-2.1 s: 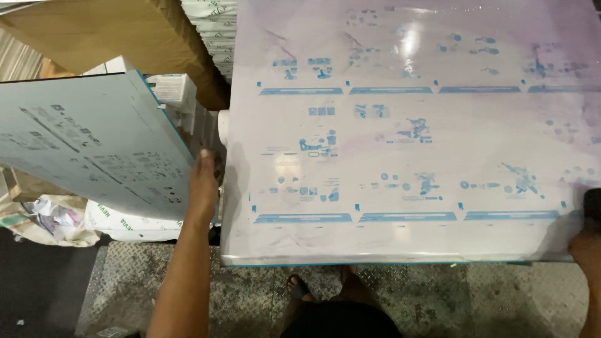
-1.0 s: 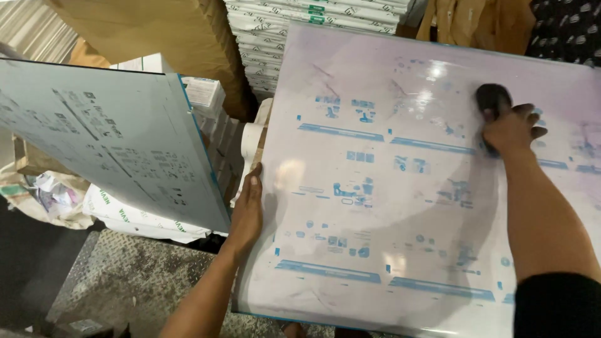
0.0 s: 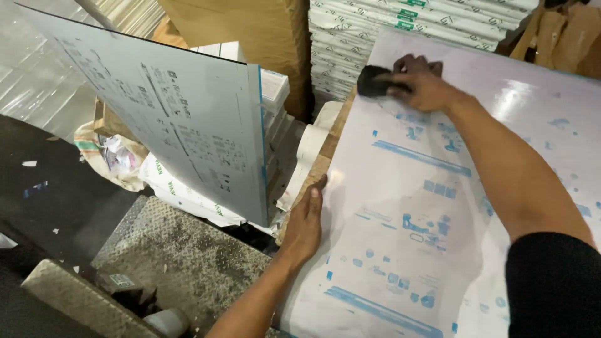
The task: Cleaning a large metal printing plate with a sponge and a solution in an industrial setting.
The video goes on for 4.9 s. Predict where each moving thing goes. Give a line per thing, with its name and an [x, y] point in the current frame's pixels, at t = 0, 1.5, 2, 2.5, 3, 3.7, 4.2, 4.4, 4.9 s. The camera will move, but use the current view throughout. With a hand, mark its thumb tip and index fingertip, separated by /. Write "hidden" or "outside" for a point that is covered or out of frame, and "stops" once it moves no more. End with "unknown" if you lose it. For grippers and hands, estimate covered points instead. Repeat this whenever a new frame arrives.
large metal printing plate with blue artwork: [502, 216] [543, 233] [549, 240] [551, 238] [554, 235] [541, 224] [518, 217] stops
black sponge: [375, 82] outside [463, 65] [515, 66] [441, 184] [422, 71] outside [444, 69] outside
left hand: [315, 187]/[323, 175] [308, 189]/[308, 175] [309, 185]/[310, 173] [311, 185]/[310, 172] [306, 186]/[307, 174] [305, 180]/[306, 168] [299, 178]/[299, 168] stops
right hand: [390, 88]/[380, 73] outside [475, 88]/[468, 62] [505, 84]/[516, 65] [465, 201]/[441, 183] [435, 94]/[430, 66] outside [446, 95]/[441, 74] outside

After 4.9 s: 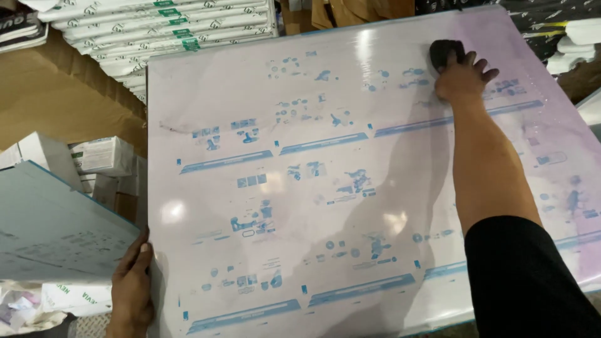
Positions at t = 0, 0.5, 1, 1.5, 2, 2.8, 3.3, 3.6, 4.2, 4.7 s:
large metal printing plate with blue artwork: [355, 161] [350, 152] [351, 158] [353, 163] [343, 156] [344, 157] [342, 165] [344, 163] [340, 167] [348, 165]
black sponge: [447, 56] [187, 136] [371, 77] [332, 116] [227, 157] [266, 156] [493, 164] [295, 180] [538, 205] [238, 279]
left hand: [145, 245]/[147, 232] [144, 242]/[148, 227] [143, 241]/[147, 225] [137, 241]/[141, 224] [133, 245]/[138, 229] [138, 241]/[152, 234] [133, 248]/[147, 239] [137, 241]/[151, 232] [137, 245]/[155, 234] [142, 240]/[157, 230]
right hand: [430, 72]/[441, 44] [215, 146]/[198, 129] [369, 109]/[366, 84] [344, 144]/[332, 116] [238, 191]/[236, 155] [283, 191]/[276, 158] [468, 185]/[487, 157] [304, 211]/[303, 183] [504, 218]/[540, 196] [271, 303]/[246, 279]

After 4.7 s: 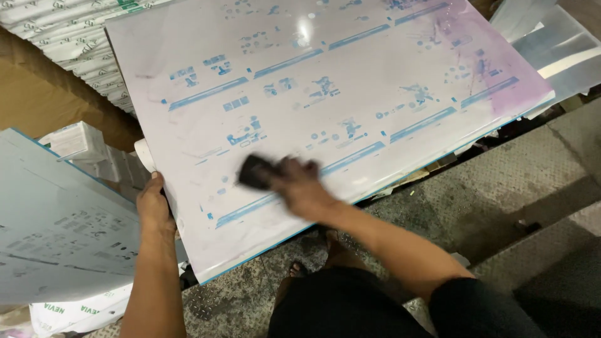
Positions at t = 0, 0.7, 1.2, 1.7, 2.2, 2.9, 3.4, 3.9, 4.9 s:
large metal printing plate with blue artwork: [319, 71] [323, 72] [310, 69] [363, 66] [309, 93] [354, 52] [384, 20] [398, 16] [403, 30]
black sponge: [257, 173] [236, 216] [478, 105] [568, 57] [506, 35] [517, 52] [505, 37] outside [477, 85]
left hand: [159, 175]/[168, 170] [164, 167]/[172, 167] [148, 169]/[153, 169] [353, 249]/[352, 241] [403, 188]/[394, 185] [393, 176]/[391, 179] [476, 136]/[464, 134] [493, 113]/[488, 114] [496, 109]/[496, 109]
right hand: [289, 186]/[264, 172] [269, 231]/[242, 208] [471, 124]/[486, 98] [568, 73]/[580, 56] [510, 36]/[503, 28] [529, 53]/[519, 49] [517, 46]/[508, 38] outside [488, 77]/[472, 81]

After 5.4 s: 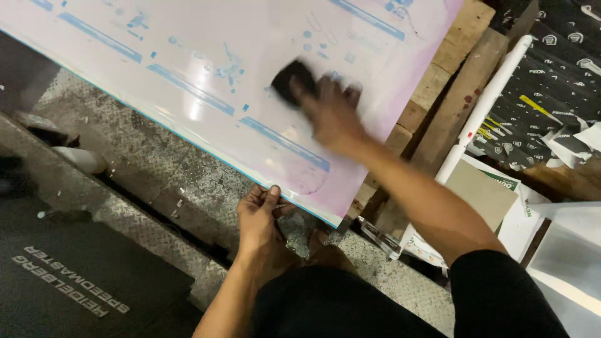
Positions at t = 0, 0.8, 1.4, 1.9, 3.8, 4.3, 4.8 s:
large metal printing plate with blue artwork: [188, 5] [193, 12] outside outside outside outside outside
black sponge: [295, 84] [303, 177] [331, 147] [320, 67] outside outside outside
left hand: [275, 186]/[279, 186] [278, 185]/[282, 184] [293, 199]/[286, 186] [293, 206]/[279, 191] [285, 217]/[272, 205] unknown
right hand: [315, 113]/[302, 82] [319, 204]/[300, 177] [356, 157]/[335, 133] [348, 88]/[329, 62] outside outside outside

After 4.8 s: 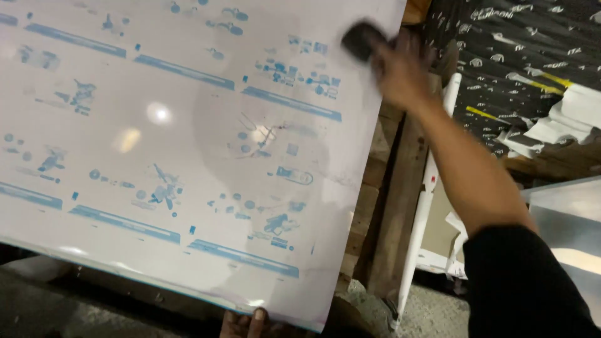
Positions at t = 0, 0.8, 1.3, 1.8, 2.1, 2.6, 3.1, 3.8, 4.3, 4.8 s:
large metal printing plate with blue artwork: [91, 73] [96, 91] [85, 135] [97, 93] [95, 77] [106, 75] [99, 75] [89, 74] [84, 74] [100, 74]
black sponge: [363, 40] [325, 102] [283, 292] [281, 98] [257, 109] [253, 70] [280, 85] [314, 104] [168, 234] outside
left hand: [259, 309]/[243, 293] [262, 306]/[253, 295] [262, 298]/[257, 290] [271, 304]/[262, 290] [270, 302]/[258, 289] [272, 307]/[252, 289] unknown
right hand: [374, 63]/[368, 36] [353, 124]/[328, 100] [314, 312]/[280, 299] [298, 122]/[281, 100] [284, 122]/[254, 112] [279, 79]/[259, 56] outside [344, 124]/[318, 103] [204, 224]/[171, 223] [367, 14]/outside

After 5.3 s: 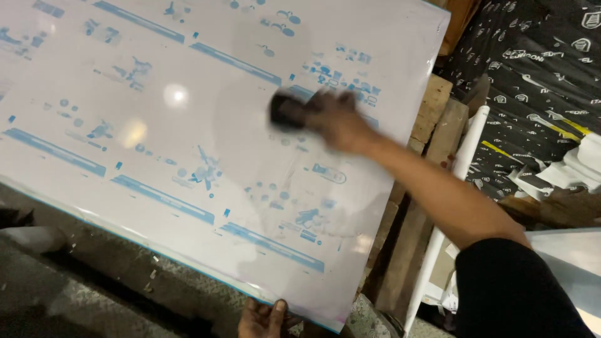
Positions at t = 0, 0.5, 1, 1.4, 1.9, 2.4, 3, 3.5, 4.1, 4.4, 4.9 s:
large metal printing plate with blue artwork: [148, 53] [143, 68] [145, 111] [145, 110] [148, 135] [138, 91] [148, 47] [148, 48] [134, 57] [137, 73] [133, 63]
black sponge: [289, 111] [283, 219] [400, 81] [331, 286] [312, 282] [293, 112] outside [296, 81] [285, 247] [356, 163] [395, 179]
left hand: [280, 302]/[262, 283] [276, 296]/[268, 284] [276, 298]/[272, 283] [276, 296]/[272, 283] [276, 294]/[272, 282] [281, 298]/[274, 287] [291, 291]/[275, 271] [288, 292]/[271, 273] [281, 292]/[273, 282] [295, 291]/[286, 280] [186, 265]/[191, 251]
right hand: [326, 124]/[294, 107] [316, 242]/[290, 214] [388, 104]/[387, 78] [351, 277]/[339, 263] [339, 290]/[316, 269] [314, 146]/[298, 124] [387, 16]/outside [330, 103]/[312, 93] [321, 234]/[281, 239] [364, 195]/[349, 167] [377, 206]/[390, 184]

